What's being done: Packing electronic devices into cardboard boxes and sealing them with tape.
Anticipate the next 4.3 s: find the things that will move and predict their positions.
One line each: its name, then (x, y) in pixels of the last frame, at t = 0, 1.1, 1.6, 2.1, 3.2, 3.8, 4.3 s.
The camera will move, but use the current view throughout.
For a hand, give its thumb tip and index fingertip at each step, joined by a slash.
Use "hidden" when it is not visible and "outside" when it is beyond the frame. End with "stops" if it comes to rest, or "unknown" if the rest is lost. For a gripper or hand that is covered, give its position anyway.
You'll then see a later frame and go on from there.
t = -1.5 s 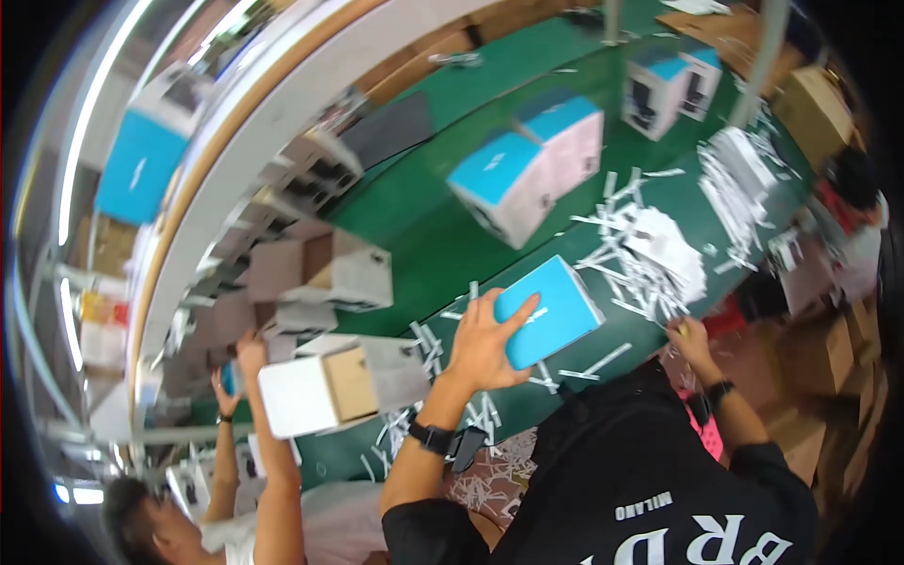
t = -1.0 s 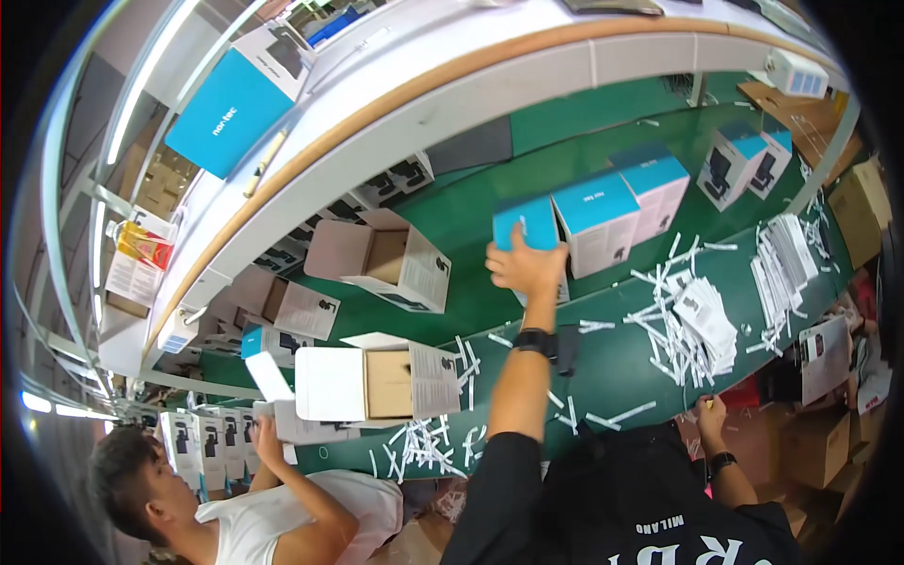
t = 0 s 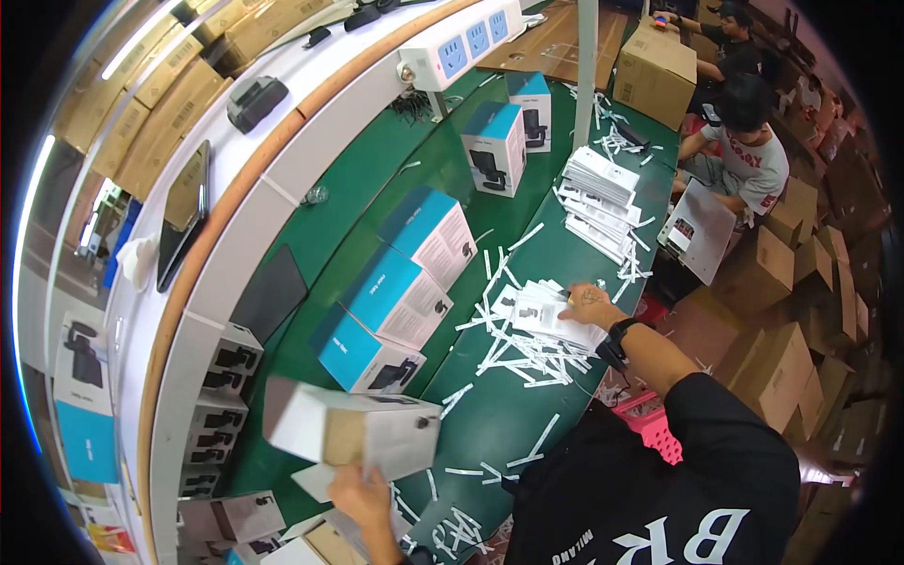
blue-topped white product box: (367, 432) (490, 452) (483, 464) (483, 464) (469, 451) (455, 452) (473, 459)
white instruction leaflet: (554, 314) (542, 254) (531, 499) (486, 507) (455, 488) hidden hidden
yellow utility knife: (582, 297) (600, 296) (565, 470) (553, 471) (503, 491) (505, 420) (520, 410)
left hand: (375, 470)/(364, 470) (452, 500)/(426, 493) (510, 521)/(492, 508) (504, 511)/(482, 500) (448, 510)/(416, 499) (513, 475)/(461, 457) (528, 470)/(478, 454)
right hand: (562, 311)/(571, 300) (567, 301)/(569, 280) (559, 488)/(516, 471) (539, 505)/(505, 483) (504, 493)/(470, 478) (492, 434)/(481, 406) (518, 420)/(499, 406)

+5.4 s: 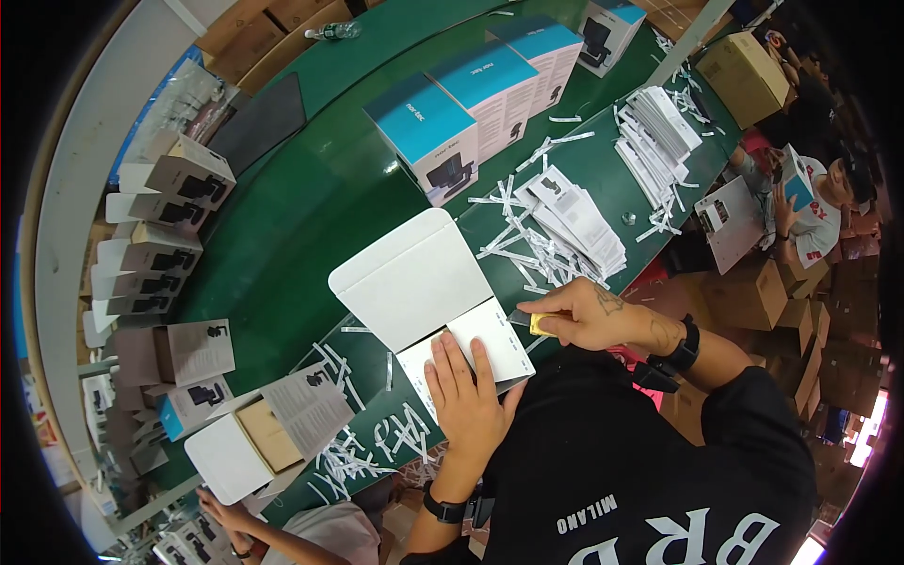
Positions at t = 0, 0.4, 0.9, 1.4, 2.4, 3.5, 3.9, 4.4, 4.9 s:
blue-topped white product box: (460, 347) (463, 347) (463, 351) (464, 350) (468, 339) (471, 361) (482, 350) stops
yellow utility knife: (535, 322) (518, 322) (483, 340) (446, 358) (426, 372) (552, 333) (573, 344) (548, 337) (599, 369)
white printed paper strip: hidden hidden hidden hidden hidden (482, 385) (496, 360) (493, 357) (540, 380)
left hand: (521, 381)/(474, 340) (522, 381)/(477, 340) (520, 380)/(476, 339) (504, 399)/(494, 375) (507, 400)/(503, 377) (474, 385)/(483, 355) (496, 366)/(508, 333) (492, 358)/(508, 326) (506, 362)/(507, 337)
right hand: (544, 328)/(520, 311) (524, 331)/(516, 318) (595, 263)/(612, 263) (462, 365)/(444, 350) (426, 393)/(427, 368) (552, 352)/(540, 329) (572, 357)/(567, 330) (537, 343)/(543, 316) (574, 335)/(590, 326)

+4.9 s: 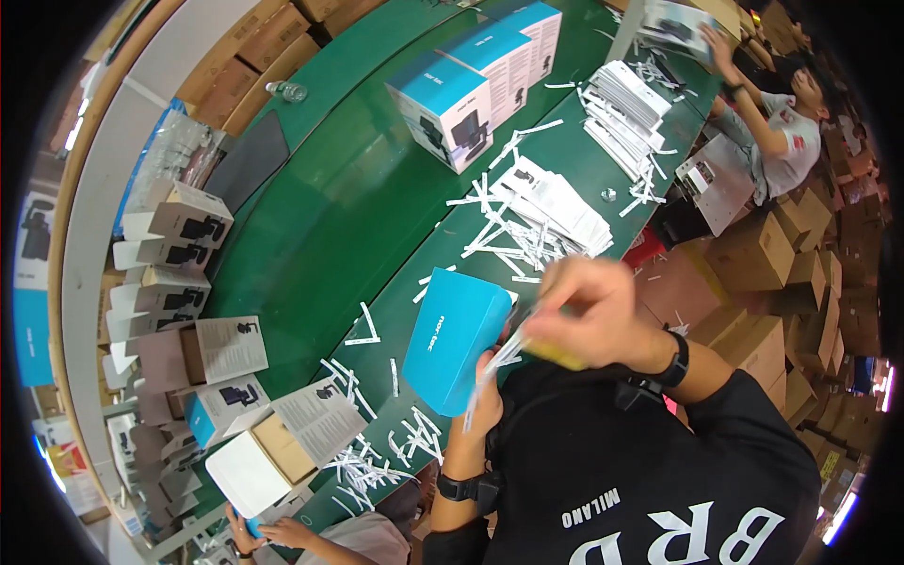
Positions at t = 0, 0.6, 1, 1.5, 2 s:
left hand: (481, 354)/(482, 330) (494, 360)/(485, 339) (512, 393)/(477, 383) (491, 383)/(464, 360) (489, 348)/(431, 311)
right hand: (521, 321)/(538, 311) (496, 333)/(468, 299) (514, 335)/(491, 311) (521, 315)/(500, 312) (514, 322)/(498, 321)

